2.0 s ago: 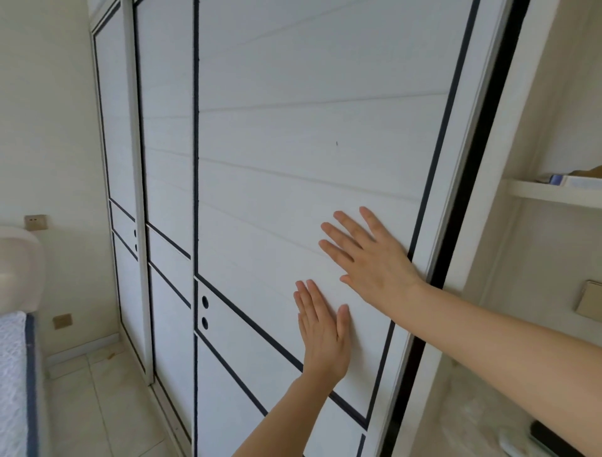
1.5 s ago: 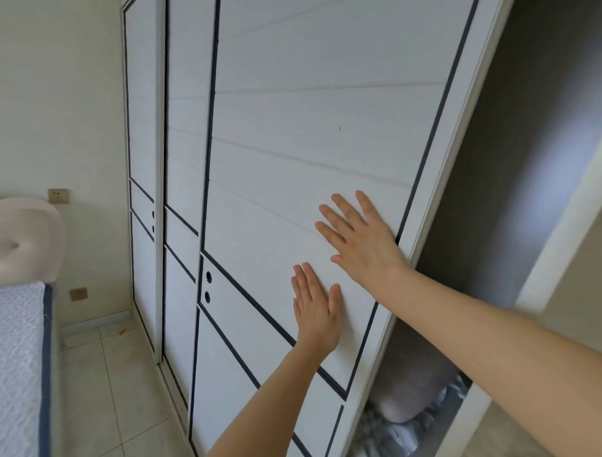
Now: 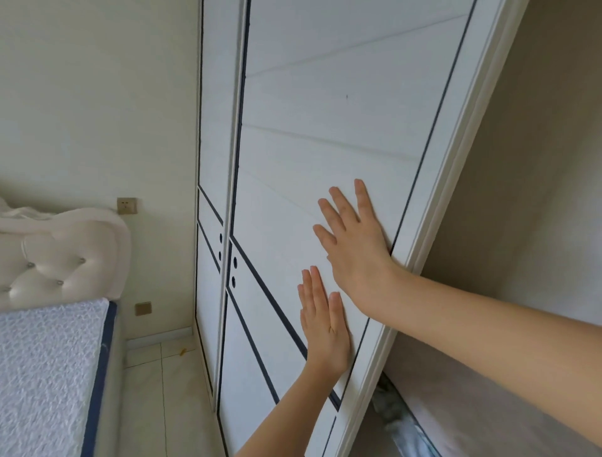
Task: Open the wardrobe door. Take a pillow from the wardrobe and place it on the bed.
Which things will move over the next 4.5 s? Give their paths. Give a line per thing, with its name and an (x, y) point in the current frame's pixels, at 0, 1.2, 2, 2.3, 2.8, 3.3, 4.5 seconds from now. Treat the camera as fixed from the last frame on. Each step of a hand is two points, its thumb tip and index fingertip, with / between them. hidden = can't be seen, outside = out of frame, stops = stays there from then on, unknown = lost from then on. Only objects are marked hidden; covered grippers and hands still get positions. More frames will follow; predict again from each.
white sliding wardrobe door with black trim: (320, 203) (418, 358) stops
gray pillow with blue quilted panel: (489, 405) (489, 405) (489, 405) (489, 405) outside outside hidden
left hand: (329, 295)/(312, 268) (314, 287)/(312, 271) (492, 455)/(479, 422) outside/(448, 413) outside/(427, 420) outside/(443, 406) unknown
right hand: (325, 256)/(307, 215) (327, 276)/(312, 253) (599, 447)/(588, 422) outside outside outside unknown

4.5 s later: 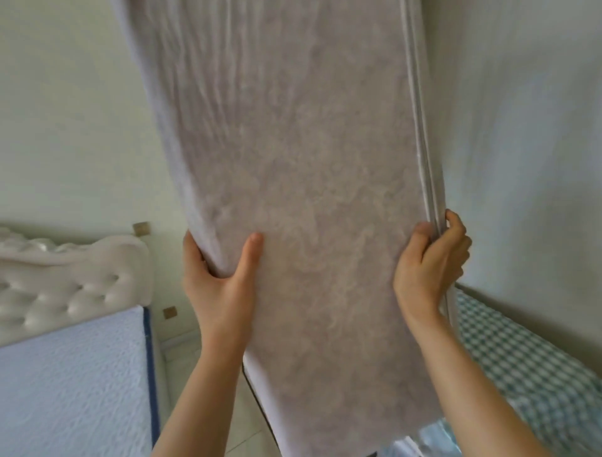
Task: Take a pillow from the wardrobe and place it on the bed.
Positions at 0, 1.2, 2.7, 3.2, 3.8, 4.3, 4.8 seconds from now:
gray pillow with blue quilted panel: (315, 217) (82, 281) (98, 298) (79, 284) (70, 309) (80, 333) (83, 353)
left hand: (254, 236)/(222, 220) (24, 305)/(12, 319) (93, 288)/(97, 284) (73, 279)/(76, 275) (76, 308)/(71, 308) (80, 328)/(59, 339) (82, 355)/(58, 373)
right hand: (424, 226)/(444, 215) (142, 289)/(155, 271) (118, 284)/(116, 276) (104, 272)/(96, 268) (95, 299)/(94, 296) (96, 316)/(90, 319) (91, 334)/(83, 333)

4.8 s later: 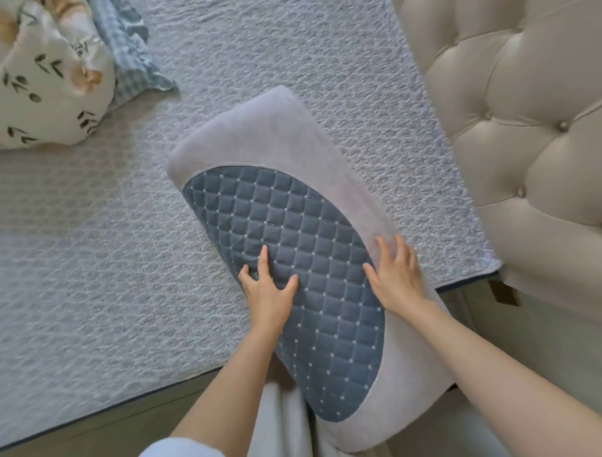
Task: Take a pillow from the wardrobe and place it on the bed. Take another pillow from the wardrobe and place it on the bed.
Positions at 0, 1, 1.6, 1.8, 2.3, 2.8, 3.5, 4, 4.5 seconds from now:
gray pillow with blue quilted panel: (310, 269) (345, 175) (347, 156) (355, 147) (361, 135) (368, 137) (368, 137) (368, 137) hidden
left hand: (296, 274)/(263, 246) (320, 182)/(266, 166) (342, 172)/(300, 168) (358, 163)/(317, 152) (372, 173)/(324, 160) (350, 211)/(346, 200) (249, 364)/(256, 357) outside outside
right hand: (367, 261)/(382, 236) (412, 139)/(438, 117) (429, 175)/(467, 174) (452, 182)/(487, 179) (413, 200)/(445, 170) (410, 203)/(423, 179) (303, 311)/(290, 282) outside outside

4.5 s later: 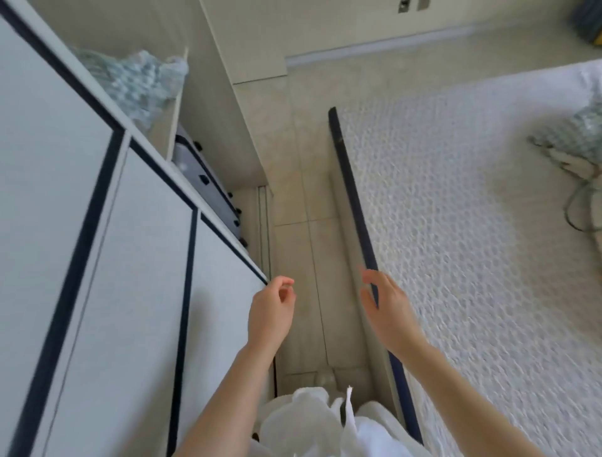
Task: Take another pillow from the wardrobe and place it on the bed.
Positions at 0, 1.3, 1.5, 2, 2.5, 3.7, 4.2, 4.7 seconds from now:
floral pillow with green gingham back and ruffle: (132, 83) (132, 83) (132, 83) (132, 83) (42, 59) outside outside outside
left hand: (289, 289)/(293, 282) (164, 124)/(151, 118) (142, 121)/(127, 116) (108, 139)/(71, 120) (96, 150)/(76, 137) outside outside (65, 88)/(31, 81)
right hand: (363, 289)/(363, 273) (182, 89)/(174, 85) (144, 83)/(134, 80) (118, 102)/(82, 92) (130, 105)/(91, 96) outside outside (75, 68)/(96, 74)

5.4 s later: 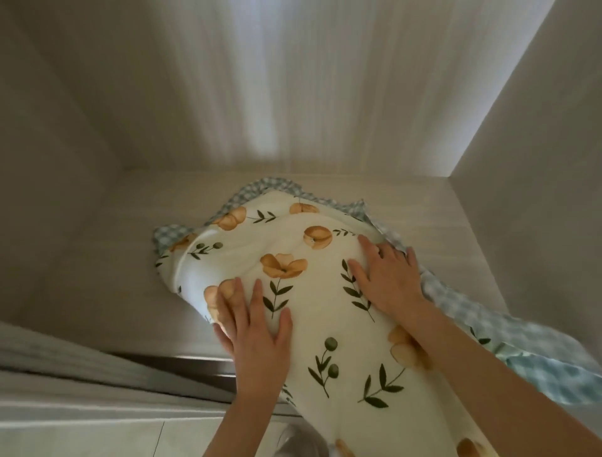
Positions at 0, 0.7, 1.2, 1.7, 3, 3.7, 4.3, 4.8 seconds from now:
floral pillow with green gingham back and ruffle: (343, 325) (389, 380) outside outside outside hidden hidden hidden
left hand: (287, 308)/(257, 278) (353, 389)/(269, 402) outside unknown
right hand: (353, 258)/(365, 235) (400, 307)/(411, 281) (384, 406)/(382, 341) outside outside outside unknown

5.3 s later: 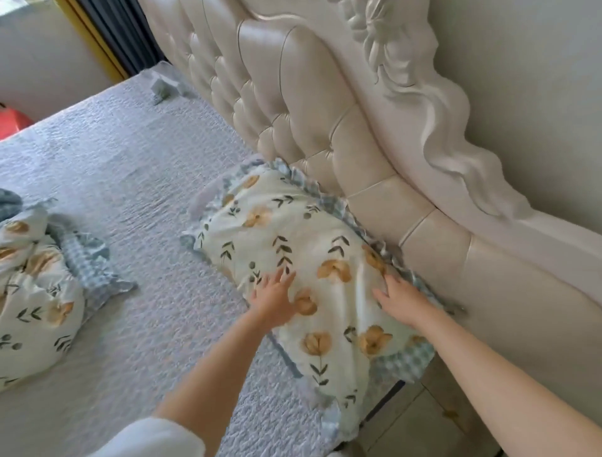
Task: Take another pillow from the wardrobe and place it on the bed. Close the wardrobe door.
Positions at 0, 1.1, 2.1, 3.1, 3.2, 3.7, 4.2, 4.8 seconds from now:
floral pillow with green gingham back and ruffle: (306, 273) (285, 239) (282, 252) (205, 413) (205, 413) hidden hidden hidden
left hand: (301, 301)/(293, 268) (264, 269)/(246, 259) (298, 326)/(260, 305) outside outside unknown
right hand: (373, 287)/(385, 271) (330, 236)/(343, 216) (363, 277)/(370, 252) outside outside outside unknown

